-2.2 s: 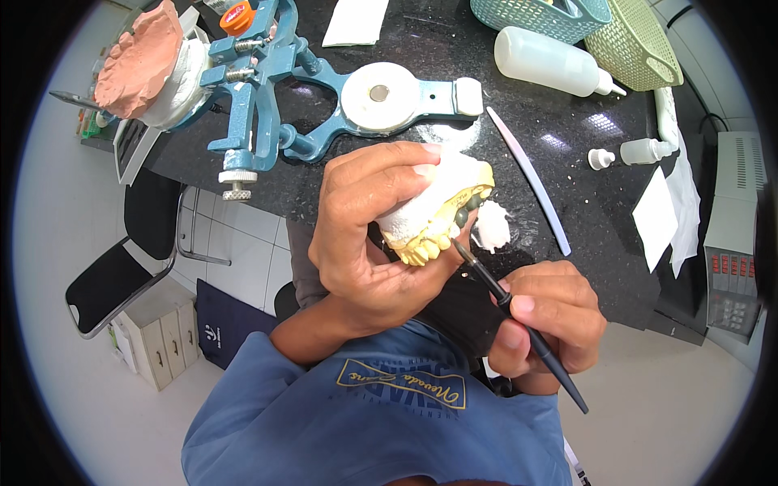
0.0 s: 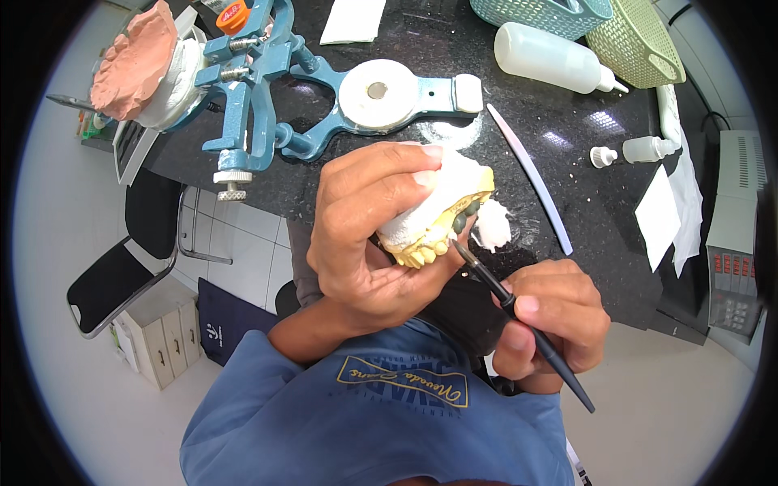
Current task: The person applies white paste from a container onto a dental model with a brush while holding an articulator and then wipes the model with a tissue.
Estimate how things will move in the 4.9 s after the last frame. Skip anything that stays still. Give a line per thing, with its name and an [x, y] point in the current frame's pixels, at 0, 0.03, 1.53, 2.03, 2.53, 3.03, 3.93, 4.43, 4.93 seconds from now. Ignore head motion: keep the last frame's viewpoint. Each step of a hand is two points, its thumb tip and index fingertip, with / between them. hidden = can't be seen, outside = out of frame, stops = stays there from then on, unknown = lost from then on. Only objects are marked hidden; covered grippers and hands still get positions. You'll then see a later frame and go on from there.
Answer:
yellow and white dental model: [436, 209] [436, 209] [441, 206] [441, 208] [442, 212] [445, 211] [428, 214] [425, 234] [415, 207]
dark-handled brush: [523, 323] [523, 323] [527, 321] [530, 322] [530, 323] [525, 322] hidden outside [619, 92]
left hand: [461, 217]/[420, 179] [461, 217]/[419, 179] [465, 225]/[415, 188] [465, 228]/[412, 188] [465, 235]/[410, 185] [466, 230]/[415, 182] [447, 235]/[404, 180] [449, 260]/[399, 197] [440, 242]/[382, 173]

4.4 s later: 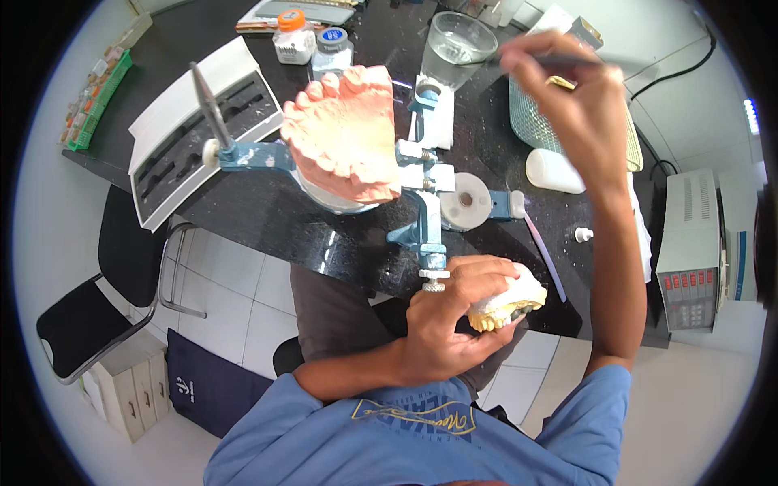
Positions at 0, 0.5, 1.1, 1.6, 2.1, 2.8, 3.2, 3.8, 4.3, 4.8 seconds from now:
yellow and white dental model: [508, 300] [505, 284] [506, 279] stops
dark-handled brush: [559, 62] [614, 218] [578, 326] [575, 327] [565, 342] [552, 345] stops
left hand: [513, 314]/[506, 280] [509, 303]/[497, 265] [512, 289]/[494, 260] [511, 288]/[498, 261] [512, 291]/[507, 268] unknown
right hand: [511, 58]/[513, 51] [590, 208]/[578, 193] [563, 313]/[568, 310] [558, 314]/[564, 311] [557, 354]/[572, 340] [534, 350]/[560, 341] unknown

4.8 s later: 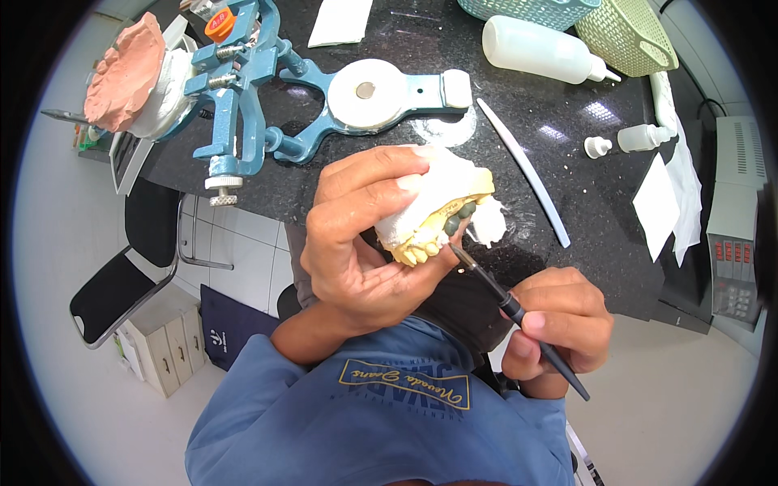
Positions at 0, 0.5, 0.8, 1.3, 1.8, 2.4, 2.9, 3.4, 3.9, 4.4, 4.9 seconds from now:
right hand: [482, 327]/[527, 313] [484, 334]/[530, 319] [485, 330]/[526, 315] [485, 331]/[530, 313] [496, 333]/[538, 320] [519, 339]/[540, 310] [517, 340]/[541, 312] [506, 329]/[537, 313] [501, 334]/[539, 323] [491, 331]/[532, 317] [502, 335]/[541, 317]

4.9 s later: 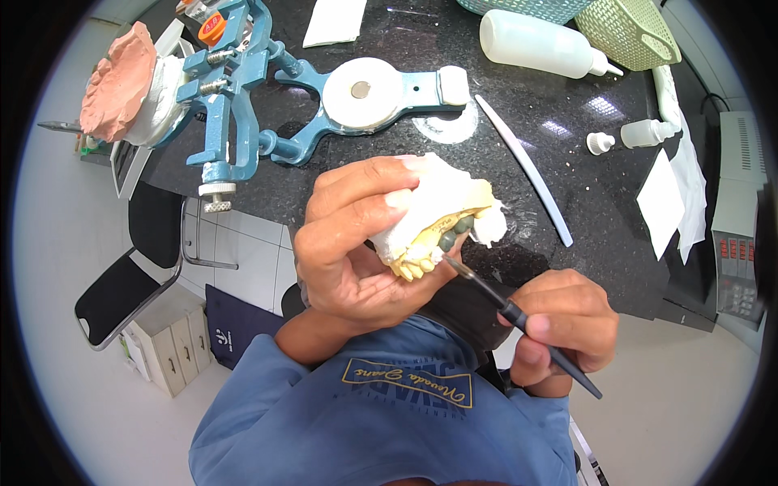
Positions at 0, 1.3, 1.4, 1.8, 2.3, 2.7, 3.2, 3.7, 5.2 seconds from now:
yellow and white dental model: [432, 215] [427, 193] [427, 195] [428, 194] [432, 198] [431, 198] [432, 198] [432, 196] [447, 236]
dark-handled brush: [523, 323] [572, 299] [572, 305] [526, 312] [520, 312] [521, 312] [518, 314] [515, 315] hidden
left hand: [460, 235]/[391, 198] [450, 204]/[401, 164] [453, 206]/[403, 164] [450, 206]/[399, 165] [450, 207]/[400, 166] [450, 207]/[401, 166] [450, 207]/[401, 166] [450, 207]/[401, 166] [468, 264]/[416, 212]
right hand: [502, 338]/[542, 321] [545, 281]/[560, 271] [543, 288]/[561, 277] [494, 324]/[542, 311] [486, 317]/[530, 304] [487, 318]/[530, 305] [485, 319]/[529, 307] [485, 318]/[523, 309] unknown

